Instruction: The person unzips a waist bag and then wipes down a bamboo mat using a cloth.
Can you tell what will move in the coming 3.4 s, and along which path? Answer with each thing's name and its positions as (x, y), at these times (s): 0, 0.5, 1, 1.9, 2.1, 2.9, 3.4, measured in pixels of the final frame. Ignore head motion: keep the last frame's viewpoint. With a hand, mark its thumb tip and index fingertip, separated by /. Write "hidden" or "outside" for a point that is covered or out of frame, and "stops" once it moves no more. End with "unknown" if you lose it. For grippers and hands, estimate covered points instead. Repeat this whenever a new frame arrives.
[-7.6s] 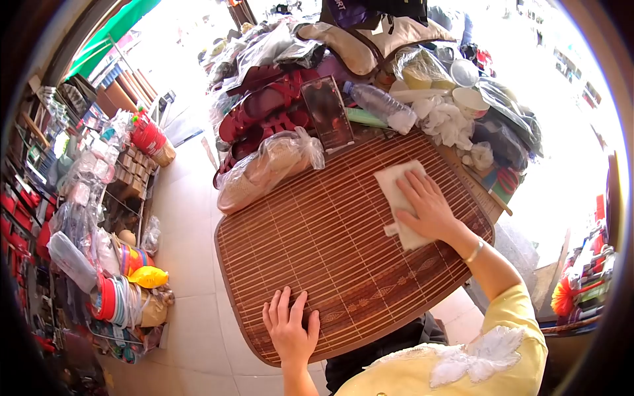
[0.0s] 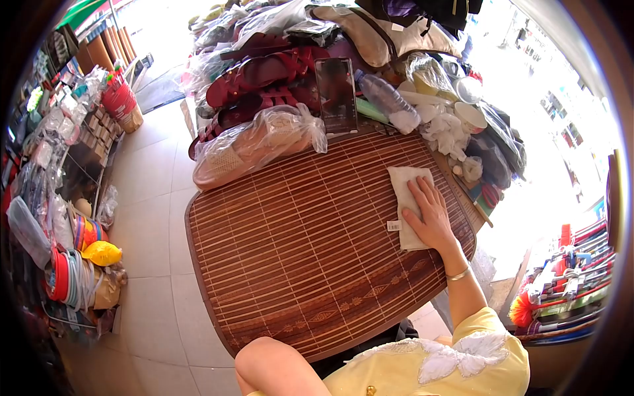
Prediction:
folded white cloth with tag: hidden hidden hidden (414, 205) (415, 206) (381, 241) (360, 244)

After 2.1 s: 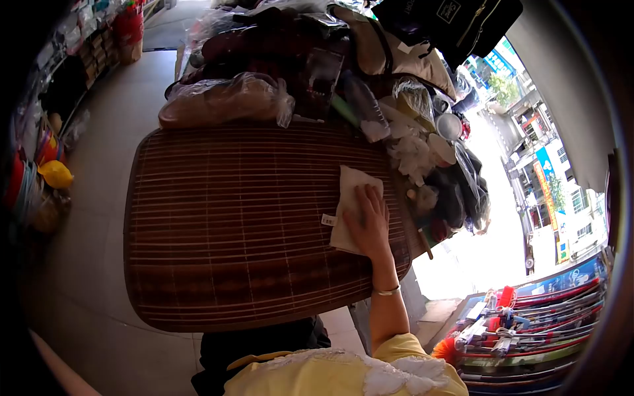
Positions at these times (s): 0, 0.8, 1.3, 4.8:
folded white cloth with tag: (358, 210) (312, 228) (291, 226) hidden
right hand: (343, 214)/(358, 189) (316, 227)/(327, 188) (460, 370)/(499, 365) unknown

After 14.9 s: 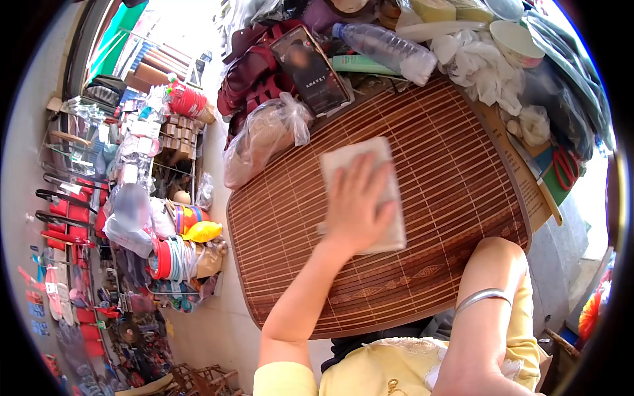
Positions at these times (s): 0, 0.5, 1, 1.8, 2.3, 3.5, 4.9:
folded white cloth with tag: (363, 196) (321, 284) (408, 203) (361, 266) (359, 243) (367, 196) (289, 270)
left hand: (388, 206)/(383, 166) (346, 292)/(333, 258) (433, 218)/(435, 172) (392, 280)/(388, 240) (387, 252)/(382, 213) (397, 198)/(387, 157) (308, 268)/(286, 241)

